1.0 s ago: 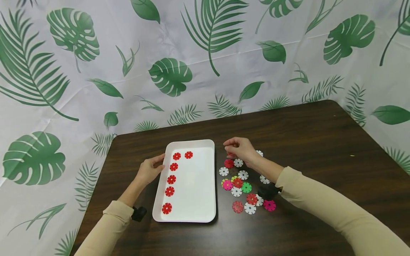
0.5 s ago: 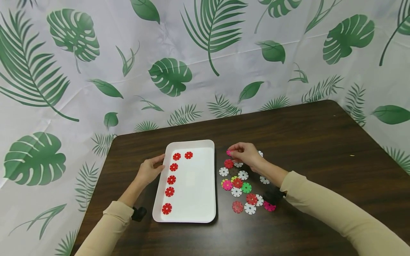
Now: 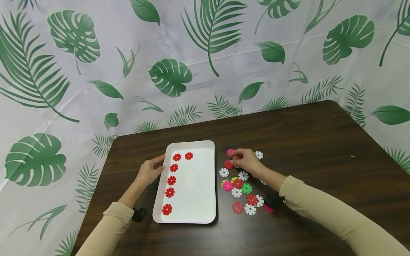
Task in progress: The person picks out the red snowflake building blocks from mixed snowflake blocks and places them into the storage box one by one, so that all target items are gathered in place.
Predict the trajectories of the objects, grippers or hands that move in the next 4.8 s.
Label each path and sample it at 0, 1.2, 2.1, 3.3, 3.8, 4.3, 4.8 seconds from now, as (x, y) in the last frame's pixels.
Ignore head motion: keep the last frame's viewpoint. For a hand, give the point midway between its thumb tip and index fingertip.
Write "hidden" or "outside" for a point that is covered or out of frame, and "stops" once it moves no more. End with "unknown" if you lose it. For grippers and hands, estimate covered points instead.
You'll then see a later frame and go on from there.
red snowflake block: (229, 164) (229, 164) (228, 164) (224, 158) (210, 155) (196, 159) (188, 165)
right hand: (232, 159) (231, 165) (231, 164) (226, 155) (213, 152) (199, 156) (191, 162)

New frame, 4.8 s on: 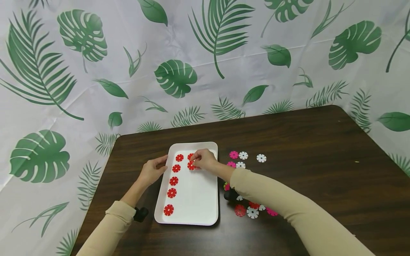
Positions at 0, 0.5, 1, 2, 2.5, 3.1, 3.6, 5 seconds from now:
right hand: (194, 163) (193, 163) (192, 163) (193, 160) (196, 157) (209, 156) (225, 158) (241, 181)

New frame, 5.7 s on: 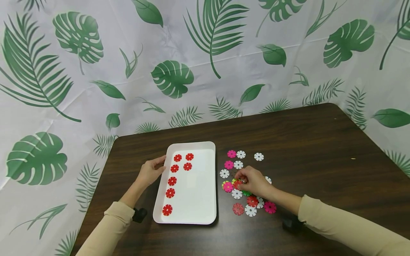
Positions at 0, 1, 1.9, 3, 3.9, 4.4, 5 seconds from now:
red snowflake block: (238, 185) (238, 185) (238, 184) (240, 182) (227, 170) (201, 169) (189, 173)
right hand: (239, 184) (239, 185) (240, 185) (241, 180) (228, 168) (203, 167) (191, 171)

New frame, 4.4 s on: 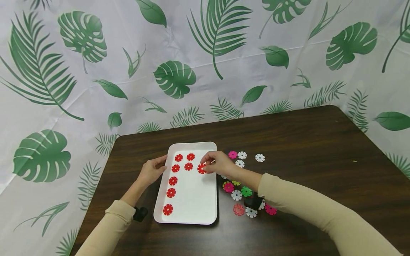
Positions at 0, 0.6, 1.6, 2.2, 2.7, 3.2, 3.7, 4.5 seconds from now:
red snowflake block: (202, 169) (190, 173) (186, 176) stops
right hand: (205, 167) (192, 171) (187, 174) (189, 173) (189, 171) (193, 166) (208, 161) (239, 171)

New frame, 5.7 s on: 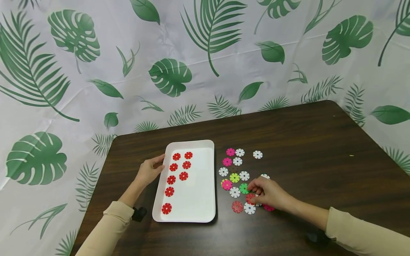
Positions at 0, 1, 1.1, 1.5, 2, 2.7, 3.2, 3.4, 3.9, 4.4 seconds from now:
red snowflake block: (251, 198) (251, 199) (251, 199) (251, 197) (250, 196) (243, 187) (230, 180) (224, 180) (201, 180) (186, 183)
right hand: (251, 196) (251, 198) (251, 198) (252, 196) (251, 194) (244, 185) (232, 179) (225, 178) (203, 177) (188, 181)

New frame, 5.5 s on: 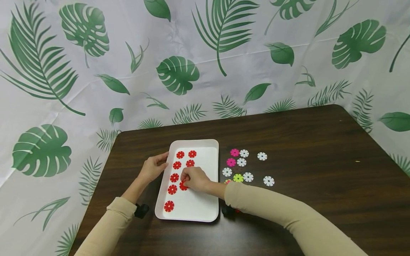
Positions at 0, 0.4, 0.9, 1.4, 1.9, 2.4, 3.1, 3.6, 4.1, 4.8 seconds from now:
right hand: (185, 183) (185, 183) (185, 183) (187, 179) (192, 173) (202, 168) (220, 169) (231, 178) (237, 194) (237, 205)

